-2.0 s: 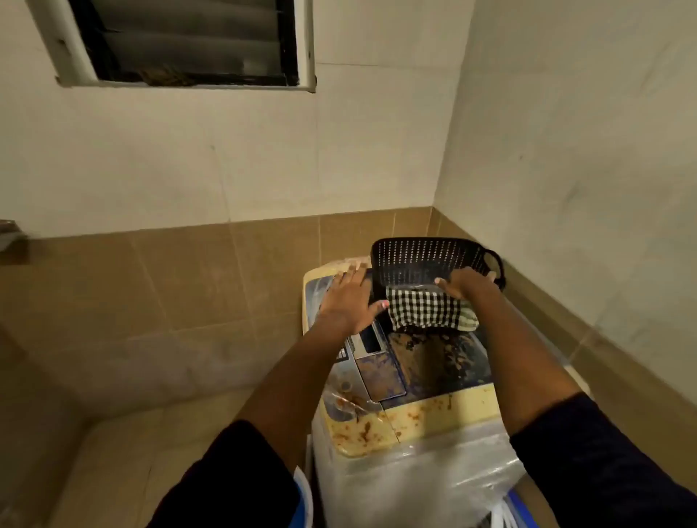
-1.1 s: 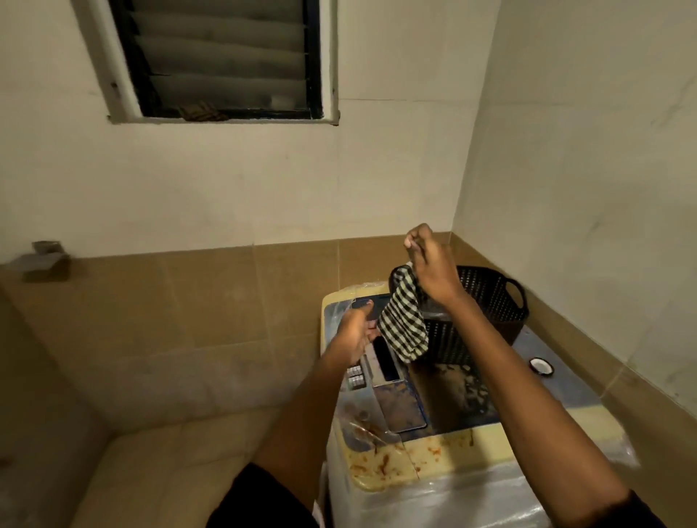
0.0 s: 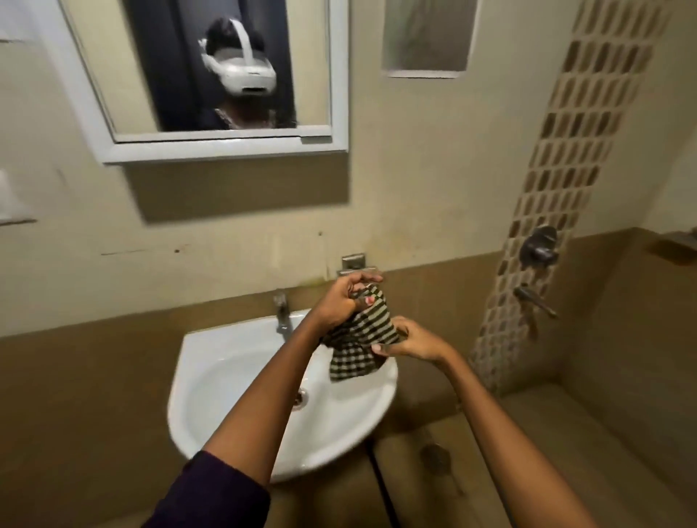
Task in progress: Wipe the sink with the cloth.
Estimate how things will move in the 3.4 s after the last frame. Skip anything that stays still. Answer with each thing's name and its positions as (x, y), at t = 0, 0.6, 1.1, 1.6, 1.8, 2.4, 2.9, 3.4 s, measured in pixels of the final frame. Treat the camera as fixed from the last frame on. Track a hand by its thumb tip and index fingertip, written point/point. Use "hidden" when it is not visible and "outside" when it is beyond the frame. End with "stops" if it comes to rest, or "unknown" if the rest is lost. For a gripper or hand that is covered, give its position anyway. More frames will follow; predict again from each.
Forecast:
black and cream checkered cloth: (359, 337) (377, 372) (367, 364) (348, 325) (329, 327) (287, 348) (212, 358) (245, 464)
left hand: (368, 305)/(378, 285) (351, 338)/(345, 336) (344, 334)/(346, 327) (283, 345)/(272, 326) (254, 346)/(234, 330) (226, 341)/(204, 329) (183, 357)/(164, 350) (191, 373)/(188, 372)
right hand: (377, 353)/(372, 344) (375, 340)/(379, 339) (365, 373)/(379, 344) (338, 312)/(355, 310) (308, 319)/(330, 310) (282, 357)/(272, 340) (183, 366)/(182, 350) (236, 482)/(226, 448)

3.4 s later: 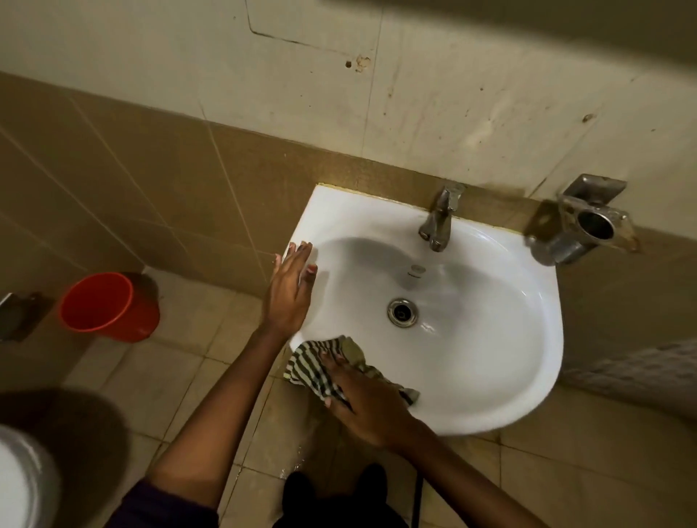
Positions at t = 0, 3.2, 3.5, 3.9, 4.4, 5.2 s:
black and cream checkered cloth: (335, 368) hidden (413, 294) (445, 317) (491, 329) (514, 360)
left hand: (315, 262)/(310, 243) (372, 330)/(356, 278) (373, 332)/(357, 281) (370, 328)/(354, 280) (371, 331)/(356, 284) (391, 301)/(384, 323)

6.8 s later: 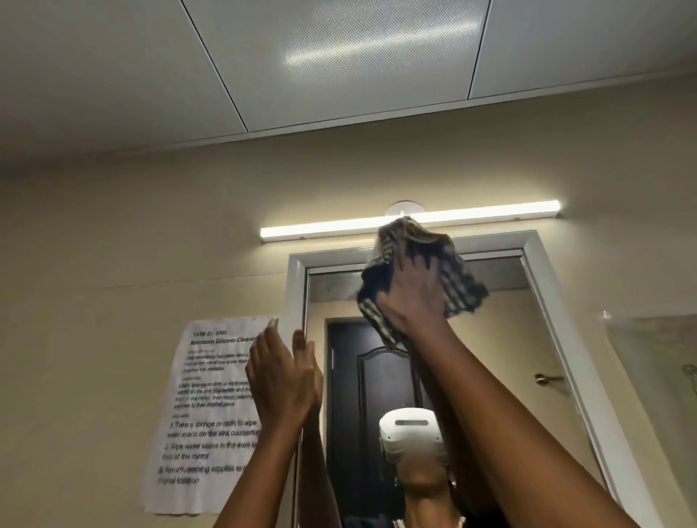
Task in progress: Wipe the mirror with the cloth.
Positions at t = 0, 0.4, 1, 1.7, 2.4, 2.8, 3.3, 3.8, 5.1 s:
black and cream checkered cloth: (416, 278) (334, 274) (488, 267) (318, 313) (446, 263) (566, 416) (474, 317) (437, 323) (396, 450)
left hand: (299, 333)/(276, 321) (302, 340)/(283, 311) (302, 339)/(279, 311) (260, 355)/(231, 316) (343, 354)/(316, 312) (337, 357)/(313, 315) (335, 370)/(305, 317) (329, 373)/(300, 318) (338, 464)/(311, 402)
right hand: (376, 280)/(393, 243) (312, 261)/(325, 252) (447, 244)/(466, 237) (292, 324)/(290, 285) (410, 259)/(420, 226) (524, 401)/(550, 351) (423, 311)/(448, 272) (389, 314)/(408, 273) (358, 482)/(353, 417)

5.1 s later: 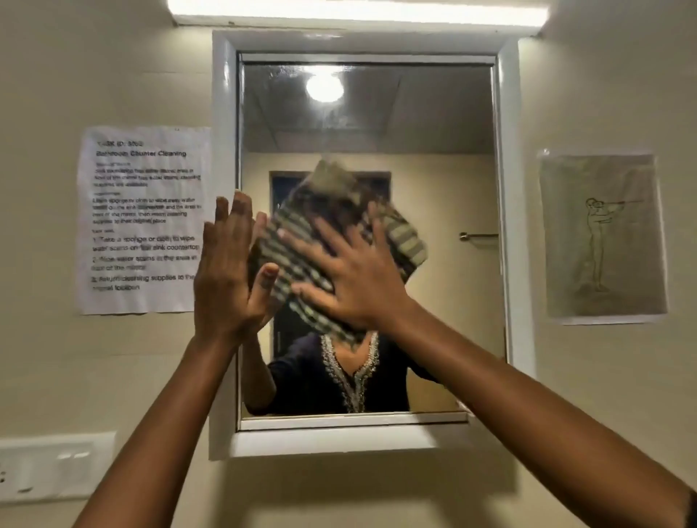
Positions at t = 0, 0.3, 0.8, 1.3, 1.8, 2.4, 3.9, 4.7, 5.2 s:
black and cream checkered cloth: (335, 248) (467, 200) (404, 285) (281, 390) (457, 365) (510, 391) (418, 192) (353, 363) (590, 501)
left hand: (279, 254)/(249, 196) (290, 268)/(265, 210) (285, 266)/(257, 209) (287, 270)/(265, 216) (290, 265)/(260, 213) (292, 269)/(263, 215) (283, 263)/(252, 204) (226, 342)/(228, 303) (510, 460)/(472, 387)
right hand: (298, 273)/(294, 220) (419, 198)/(442, 151) (371, 292)/(384, 239) (241, 417)/(254, 361) (424, 360)/(451, 333) (516, 400)/(510, 363) (388, 185)/(404, 140) (332, 373)/(312, 343) (508, 505)/(516, 394)

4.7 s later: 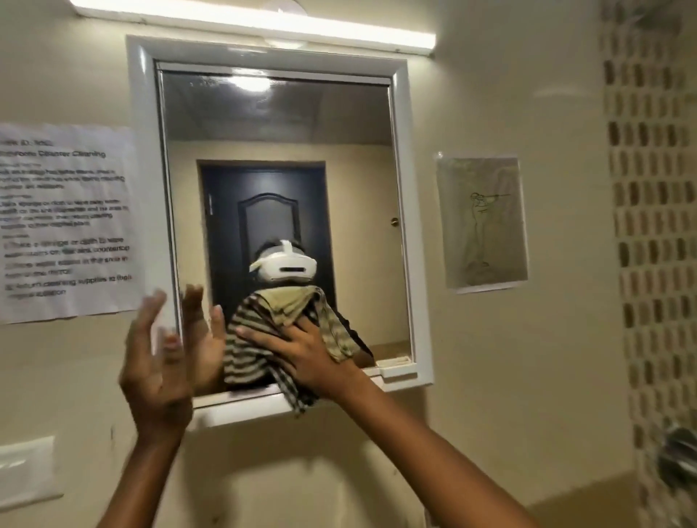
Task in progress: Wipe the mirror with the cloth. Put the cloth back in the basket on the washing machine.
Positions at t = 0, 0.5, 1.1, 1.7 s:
black and cream checkered cloth: (288, 340) (439, 403) outside hidden
left hand: (170, 330)/(168, 298) (392, 387)/(372, 343) outside unknown
right hand: (269, 350)/(250, 327) (389, 415)/(393, 342) outside unknown

